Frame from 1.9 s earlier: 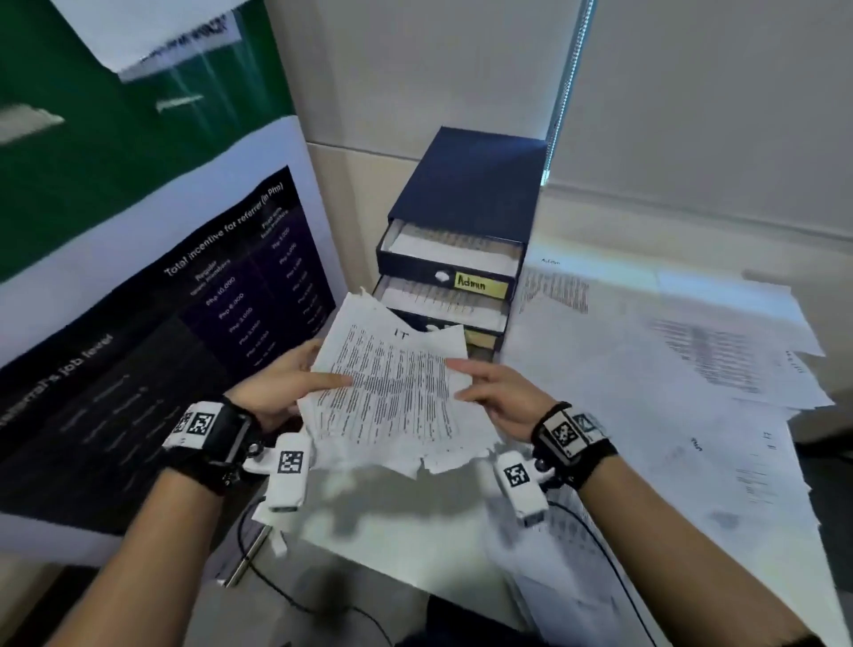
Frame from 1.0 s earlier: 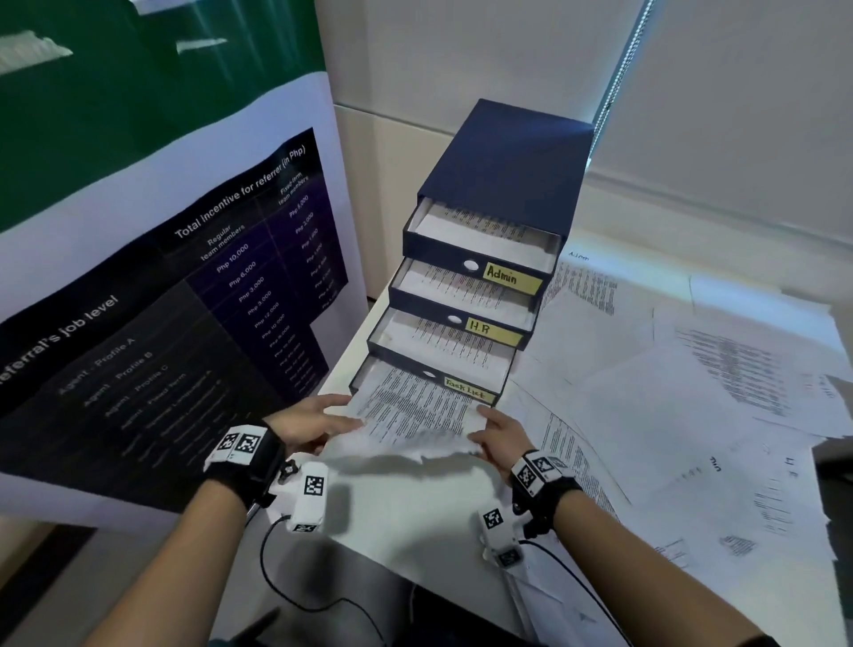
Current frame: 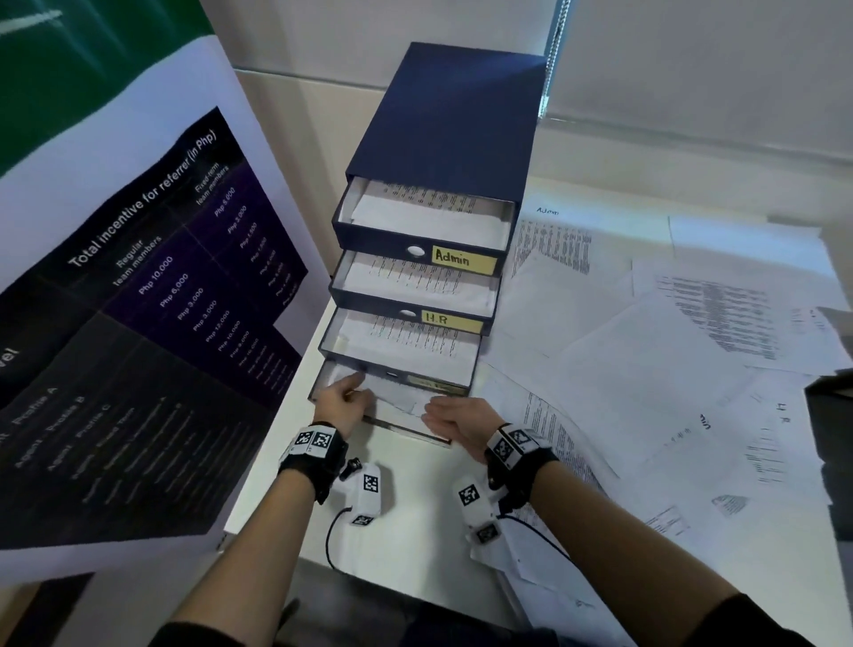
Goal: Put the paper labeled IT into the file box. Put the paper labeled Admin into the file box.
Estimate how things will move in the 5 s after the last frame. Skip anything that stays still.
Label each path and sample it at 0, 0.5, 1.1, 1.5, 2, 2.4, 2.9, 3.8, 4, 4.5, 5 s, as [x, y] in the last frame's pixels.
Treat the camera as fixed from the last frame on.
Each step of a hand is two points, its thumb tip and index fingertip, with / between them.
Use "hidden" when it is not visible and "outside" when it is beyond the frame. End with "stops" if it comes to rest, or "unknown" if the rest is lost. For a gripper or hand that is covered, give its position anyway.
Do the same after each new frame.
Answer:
single printed sheet: [637, 380] [641, 389] [627, 328] [606, 288] [574, 309] [551, 341] [476, 352] [407, 240] [404, 244] [429, 229] [441, 219]
left hand: [367, 394]/[363, 378] [545, 387]/[554, 375] [605, 358]/[578, 360] [626, 291]/[619, 298] [544, 292]/[546, 264] [472, 307]/[400, 267] [438, 345]/[436, 337] [328, 238]/[341, 199] [316, 211]/[342, 169] [371, 221]/[363, 213] [448, 217]/[443, 235]
right hand: [431, 412]/[429, 407] [646, 420]/[681, 421] [695, 360]/[687, 321] [646, 370]/[621, 347] [692, 349]/[642, 361] [665, 339]/[660, 319] [528, 275]/[548, 214] [492, 262]/[477, 248] [490, 261]/[474, 245] [497, 259]/[488, 251] [554, 245]/[545, 238]

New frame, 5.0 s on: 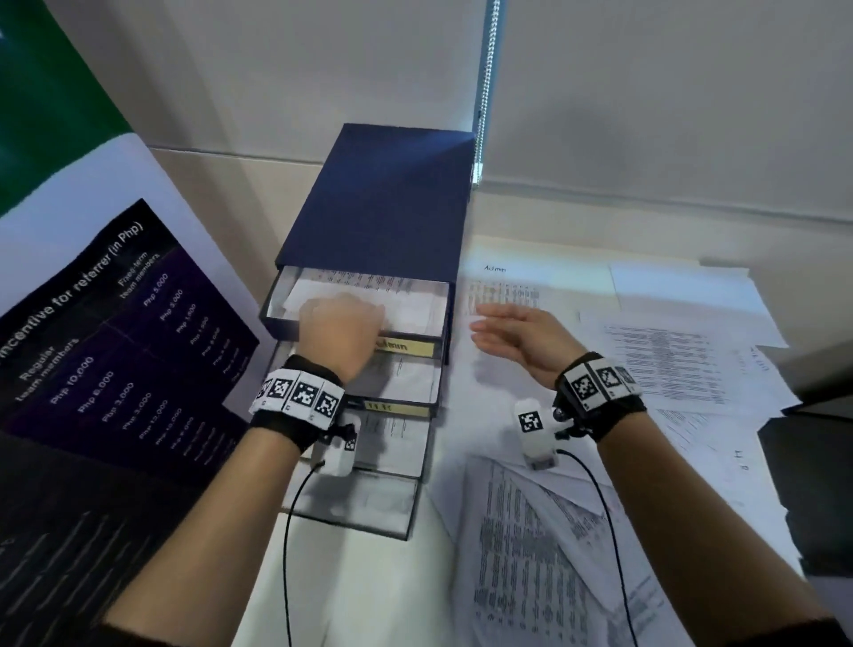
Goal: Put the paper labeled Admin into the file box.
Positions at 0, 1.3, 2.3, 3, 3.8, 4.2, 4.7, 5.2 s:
stack of papers labeled HR: hidden [584, 328] [546, 478] [534, 490] [581, 428] [580, 396] [582, 351] [392, 367]
left hand: [381, 307]/[381, 320] [535, 263]/[574, 282] [529, 500]/[483, 466] [509, 496]/[500, 485] [571, 424]/[565, 418] [565, 396]/[534, 372] [555, 352]/[539, 336] [302, 417]/[275, 354]
right hand: [492, 325]/[484, 317] [682, 390]/[654, 365] [604, 513]/[628, 497] [650, 480]/[651, 482] [645, 436]/[675, 413] [646, 433]/[664, 410] [647, 378]/[648, 376] [455, 393]/[479, 325]

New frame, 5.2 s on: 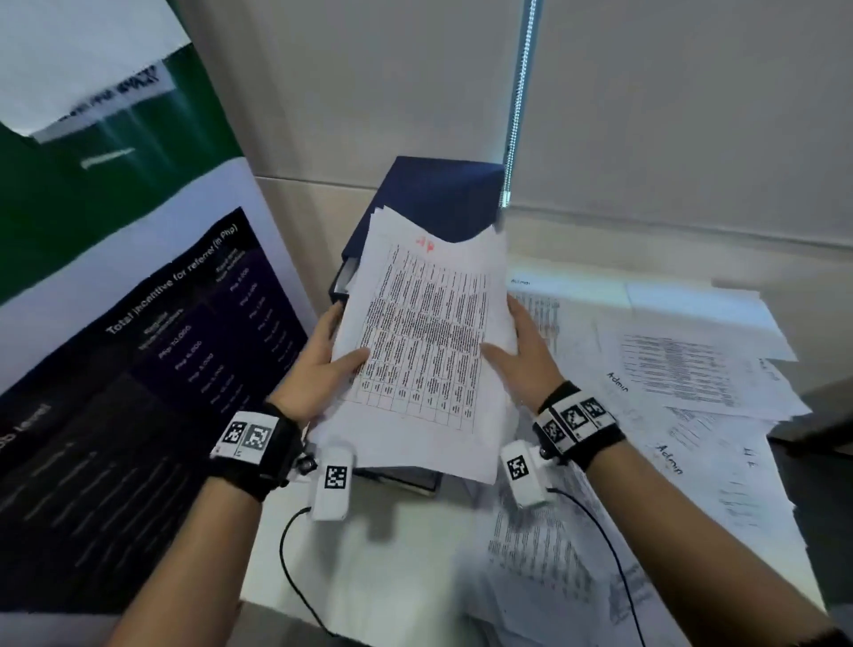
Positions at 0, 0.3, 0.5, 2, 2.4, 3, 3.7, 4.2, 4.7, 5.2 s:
stack of papers labeled HR: [426, 340] [356, 427] [353, 419] [378, 334] [410, 342] stops
stack of papers labeled Admin: hidden [576, 460] [576, 460] [576, 452] [560, 451] [601, 382] [597, 390] [546, 478] [607, 313] [598, 390]
left hand: [361, 354]/[343, 309] [290, 443]/[274, 391] [262, 433]/[266, 387] [463, 349]/[463, 351] [509, 462]/[484, 443] [523, 440]/[503, 423] [564, 385]/[542, 369] [520, 463]/[490, 440] [569, 346]/[550, 314] [560, 364]/[554, 357]
right hand: [479, 345]/[499, 295] [415, 425]/[424, 384] [417, 420]/[422, 390] [606, 454]/[641, 438] [597, 481]/[615, 490] [647, 390]/[654, 372] [640, 414]/[650, 419] [579, 494]/[605, 478] [686, 358]/[692, 338] [630, 416]/[636, 413]

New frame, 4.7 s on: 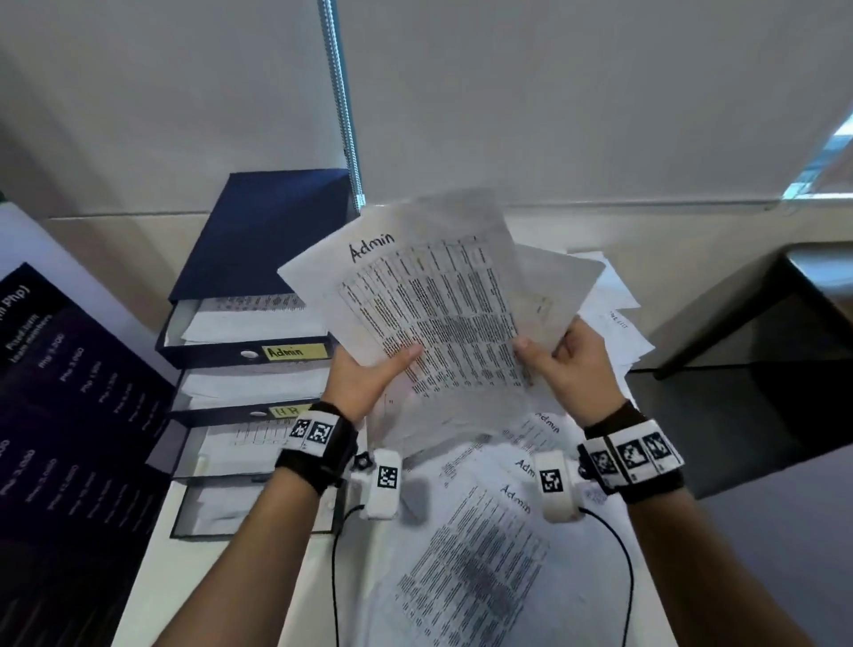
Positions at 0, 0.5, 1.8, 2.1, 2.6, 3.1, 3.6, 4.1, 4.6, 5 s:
stack of papers labeled Admin: [433, 317] [457, 388] [223, 374] [219, 363] [236, 343] [253, 321] stops
stack of papers labeled Admin: [473, 567] [473, 567] [473, 567] [473, 567] [473, 567] [473, 567] [473, 567] [478, 584] [468, 586] [474, 522]
left hand: [418, 353]/[397, 323] [421, 370]/[417, 362] [116, 439]/[122, 414] [65, 389]/[44, 336] [136, 368]/[125, 342] [222, 325]/[225, 328] [394, 385]/[402, 380] [461, 501]/[446, 481] [470, 533]/[448, 498] [464, 459]/[443, 459]
right hand: [518, 343]/[523, 321] [499, 401]/[505, 396] [281, 363]/[281, 347] [282, 361]/[274, 350] [287, 338]/[288, 328] [292, 313]/[293, 309] [516, 463]/[532, 451] [521, 522]/[546, 489] [536, 505]/[542, 492] [533, 429]/[535, 422]

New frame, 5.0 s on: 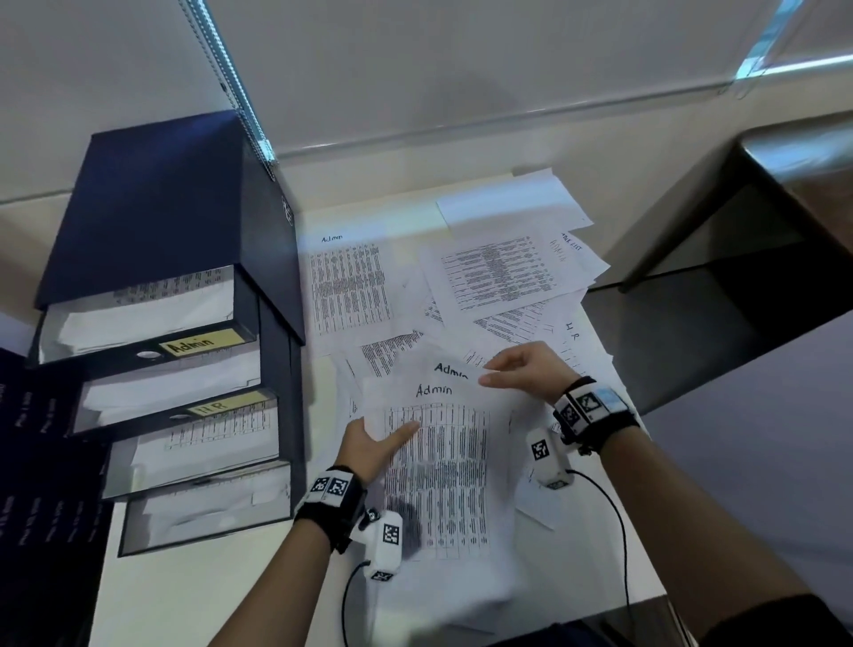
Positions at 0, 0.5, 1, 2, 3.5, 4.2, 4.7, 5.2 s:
stack of papers labeled Admin: [437, 480] [430, 510] [450, 482] [436, 309] [420, 329] [411, 312] [207, 362] [105, 386]
left hand: [416, 423]/[396, 424] [412, 468]/[402, 464] [423, 441]/[401, 421] [386, 307]/[382, 296] [364, 298]/[333, 251] [339, 274]/[332, 272] [110, 387]/[102, 362] outside
right hand: [483, 380]/[485, 371] [509, 408]/[524, 407] [504, 406]/[513, 413] [535, 233]/[516, 225] [482, 312]/[488, 282] [470, 292]/[472, 270] [247, 290]/[245, 225] [179, 335]/[182, 324]

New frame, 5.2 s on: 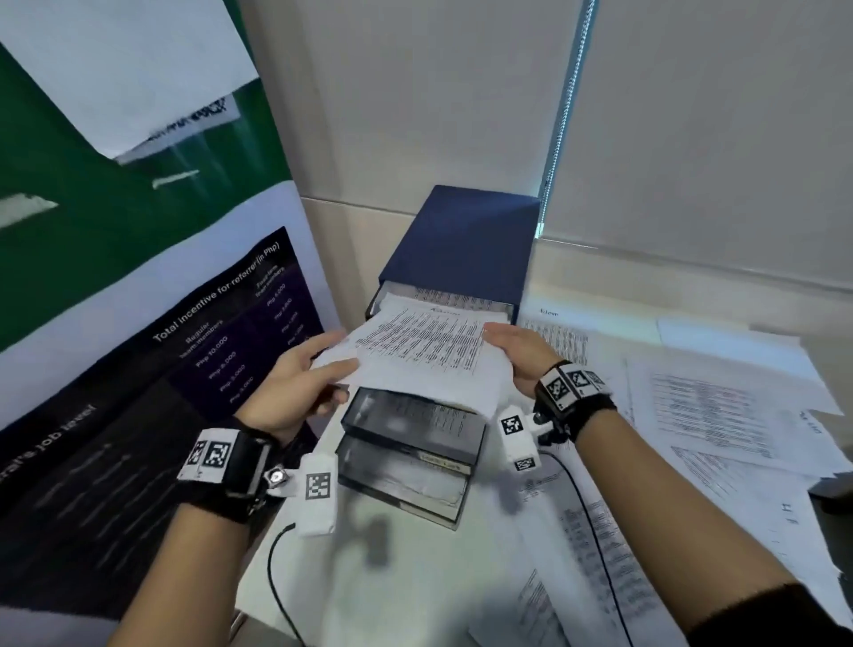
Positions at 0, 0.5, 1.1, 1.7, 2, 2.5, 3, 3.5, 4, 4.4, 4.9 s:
stack of papers labeled Admin: [420, 350] [442, 318] [434, 312] [440, 311] [440, 311] [440, 311] [440, 311] [440, 311] [440, 311] [440, 311] hidden
stack of papers labeled Admin: [593, 554] [593, 554] [593, 554] [620, 547] [615, 582] [609, 605] [697, 436] [669, 420] [585, 350] [453, 374] [427, 338]
left hand: [355, 361]/[352, 335] [395, 317]/[385, 302] [490, 307]/[486, 318] [588, 484]/[571, 493] [565, 539]/[579, 488] [589, 549]/[583, 532] [637, 406]/[641, 399] [606, 394]/[584, 410] [514, 320]/[520, 329] [398, 387]/[387, 339] [351, 333]/[356, 323]
right hand: [482, 339]/[478, 332] [494, 337]/[489, 332] [627, 422]/[625, 423] [673, 546]/[714, 540] [709, 557]/[748, 558] [687, 569]/[704, 568] [753, 451]/[759, 438] [715, 437]/[714, 435] [659, 360]/[697, 303] [520, 368]/[509, 356] [479, 394]/[467, 380]

